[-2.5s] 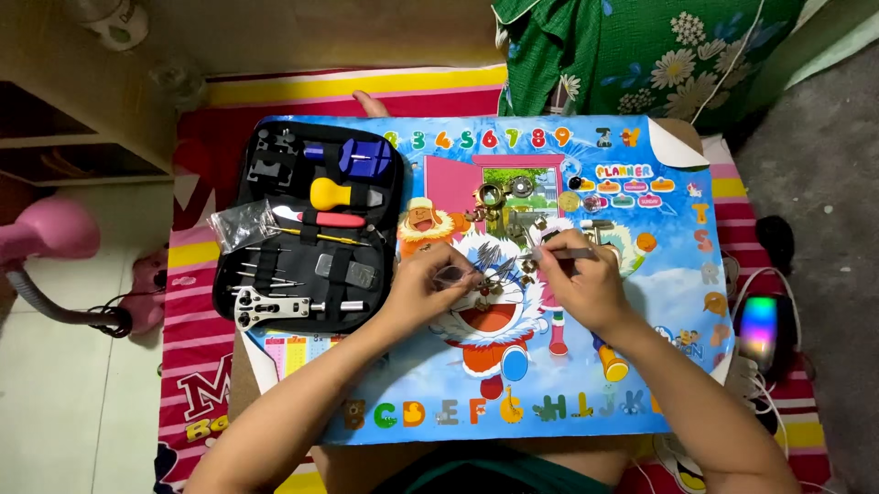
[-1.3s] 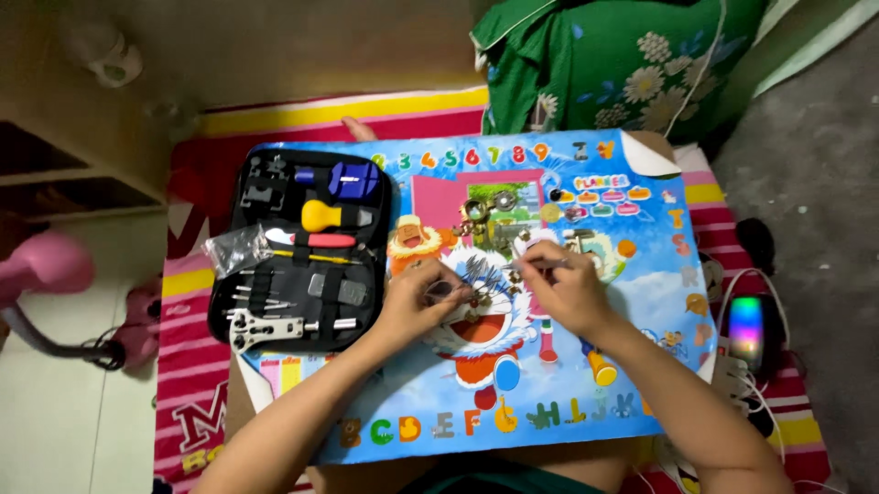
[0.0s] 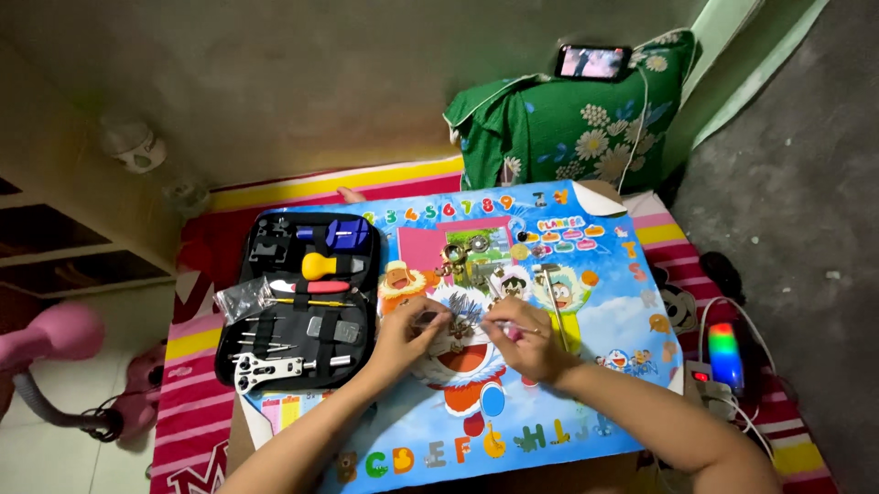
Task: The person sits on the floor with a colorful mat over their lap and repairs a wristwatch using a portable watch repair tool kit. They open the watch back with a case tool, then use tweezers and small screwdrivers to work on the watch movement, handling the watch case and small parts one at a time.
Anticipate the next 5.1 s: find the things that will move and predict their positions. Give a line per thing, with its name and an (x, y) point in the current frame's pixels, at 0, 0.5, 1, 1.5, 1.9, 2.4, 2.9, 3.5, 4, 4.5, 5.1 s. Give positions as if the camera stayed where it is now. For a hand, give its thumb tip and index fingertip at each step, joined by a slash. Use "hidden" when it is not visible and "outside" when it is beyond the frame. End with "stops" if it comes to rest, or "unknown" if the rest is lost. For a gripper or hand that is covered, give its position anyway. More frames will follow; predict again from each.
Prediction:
metal tweezers: (505, 327) (464, 371) (467, 386) (468, 387) (467, 388) (468, 393) (465, 379) (463, 374) (464, 385) (482, 376) (485, 359)
small clear plastic parts bag: (427, 320) (419, 314) (419, 314) (421, 310) (424, 313) (419, 316) (423, 314) (424, 318) (424, 318) (437, 337) (459, 338)
left hand: (447, 318)/(447, 317) (443, 308)/(448, 307) (441, 311)/(448, 303) (446, 309)/(449, 308) (448, 312)/(450, 312) (444, 314)/(449, 312) (443, 313)/(448, 311) (441, 322)/(447, 314) (441, 322)/(446, 315) (451, 331)/(454, 325) (458, 344)/(463, 325)
right hand: (483, 322)/(485, 323) (462, 373)/(467, 370) (462, 391)/(471, 392) (462, 391)/(467, 392) (460, 395)/(467, 393) (463, 398)/(465, 396) (461, 389)/(462, 384) (461, 381)/(464, 377) (457, 389)/(464, 385) (473, 382)/(476, 376) (470, 359)/(472, 354)

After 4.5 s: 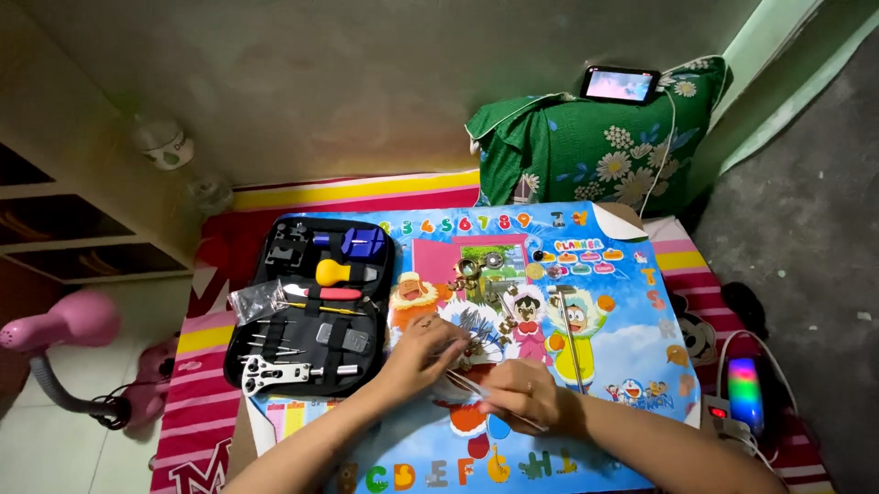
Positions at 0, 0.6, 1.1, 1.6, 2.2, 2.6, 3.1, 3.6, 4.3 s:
metal tweezers: (492, 399) (496, 381) (506, 366) (509, 366) (508, 369) (511, 367) (521, 372) (518, 371) (518, 365)
small clear plastic parts bag: (448, 354) (470, 357) (466, 345) (470, 346) (474, 355) (477, 352) (469, 348) stops
right hand: (482, 405)/(486, 398) (481, 380)/(482, 375) (488, 368)/(492, 360) (491, 368)/(494, 366) (489, 372)/(489, 369) (491, 369)/(494, 361) (498, 373)/(503, 367) (495, 369)/(501, 365) (495, 366)/(502, 359)

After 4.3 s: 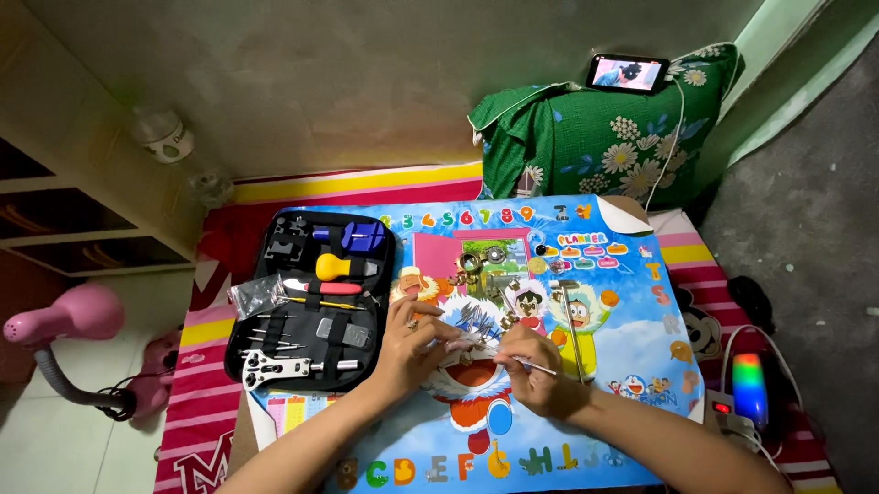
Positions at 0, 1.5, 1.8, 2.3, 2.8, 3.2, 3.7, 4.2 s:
metal tweezers: (518, 360) (507, 375) (505, 370) (500, 373) (500, 372) (503, 372) (515, 368) (510, 376)
small clear plastic parts bag: (467, 347) (463, 377) (462, 377) (460, 373) (459, 360) (457, 356) (466, 366) (465, 373)
left hand: (460, 345)/(455, 335) (461, 362)/(467, 356) (461, 362)/(462, 360) (457, 353)/(455, 348) (447, 344)/(447, 342) (452, 346)/(451, 343) (472, 393)/(473, 359) (464, 391)/(472, 376)
right hand: (494, 360)/(501, 354) (484, 378)/(482, 370) (482, 374)/(482, 363) (476, 374)/(475, 366) (477, 376)/(479, 370) (484, 377)/(480, 372) (492, 375)/(494, 367) (489, 386)/(489, 376)

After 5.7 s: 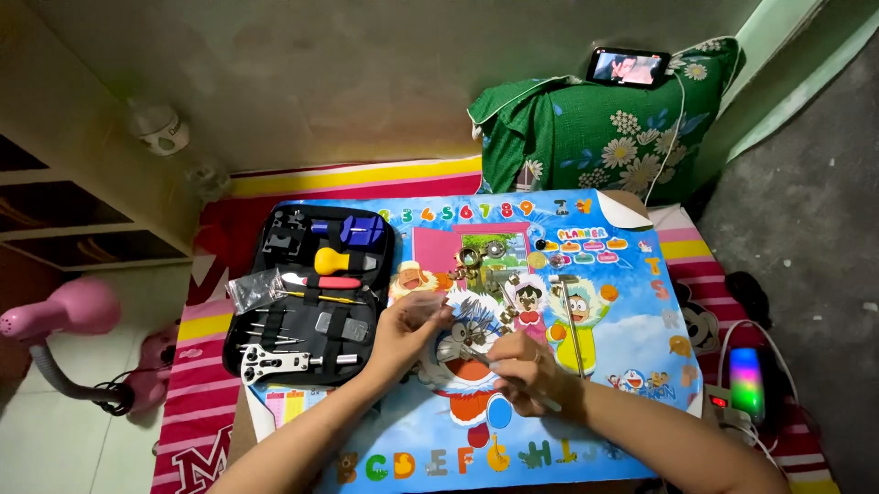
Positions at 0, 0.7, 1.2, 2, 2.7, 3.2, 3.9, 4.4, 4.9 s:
metal tweezers: (508, 376) (495, 389) (494, 389) (493, 390) (491, 390) (488, 390) (520, 319) (515, 316) (522, 312)
small clear plastic parts bag: (426, 306) (428, 319) (427, 313) (430, 321) (431, 318) (432, 319) (433, 320) stops
left hand: (447, 317)/(444, 300) (452, 325)/(452, 314) (447, 324)/(446, 307) (452, 326)/(448, 314) (449, 329)/(446, 315) (450, 329)/(448, 316) stops
right hand: (495, 382)/(496, 370) (484, 393)/(488, 385) (479, 396)/(483, 388) (474, 390)/(479, 384) (470, 390)/(475, 386) (469, 391)/(471, 383) (492, 309)/(496, 312) (497, 308)/(497, 312) (502, 304)/(502, 309)

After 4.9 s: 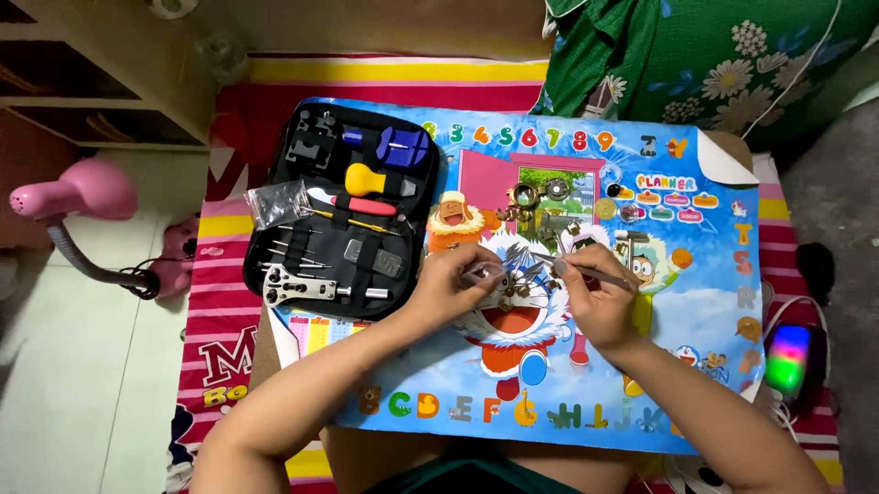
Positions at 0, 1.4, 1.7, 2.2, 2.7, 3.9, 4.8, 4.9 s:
metal tweezers: (584, 270) (589, 274) (580, 277) (564, 292) (593, 273) (608, 254) (577, 280) (570, 285)
left hand: (495, 279)/(499, 268) (497, 282)/(500, 261) (500, 282)/(501, 262) (499, 289)/(502, 270) (497, 282)/(499, 265) (496, 285)/(501, 265) (485, 268)/(491, 252) (485, 270)/(491, 254)
right hand: (562, 258)/(560, 263) (565, 265)/(569, 267) (561, 266)/(562, 269) (545, 290)/(548, 289) (559, 265)/(563, 265) (581, 252)/(575, 254) (546, 278)/(545, 278) (541, 282)/(537, 285)

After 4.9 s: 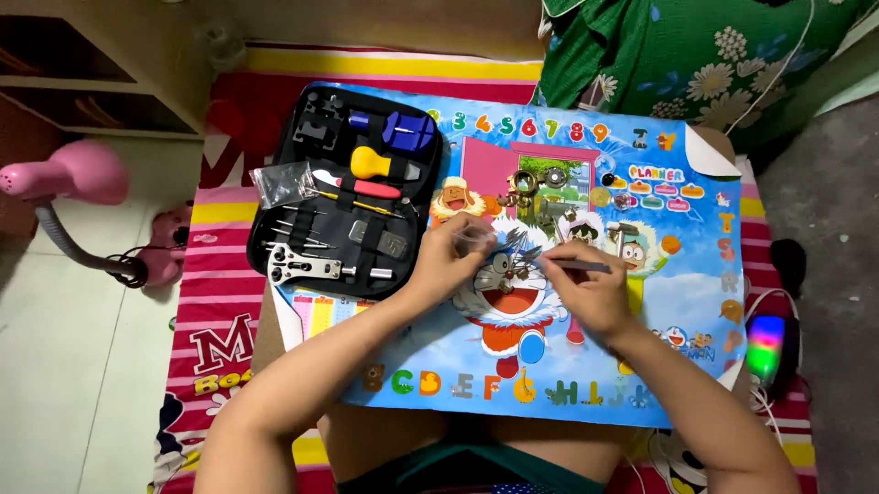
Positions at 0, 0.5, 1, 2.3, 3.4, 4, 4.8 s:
metal tweezers: (569, 262) (595, 259) (584, 257) (572, 277) (450, 375) (457, 371) (601, 261)
right hand: (541, 260)/(537, 262) (569, 254)/(573, 253) (555, 254)/(558, 255) (536, 273)/(548, 275) (432, 377)/(428, 367) (449, 380)/(444, 369) (568, 248)/(568, 245)

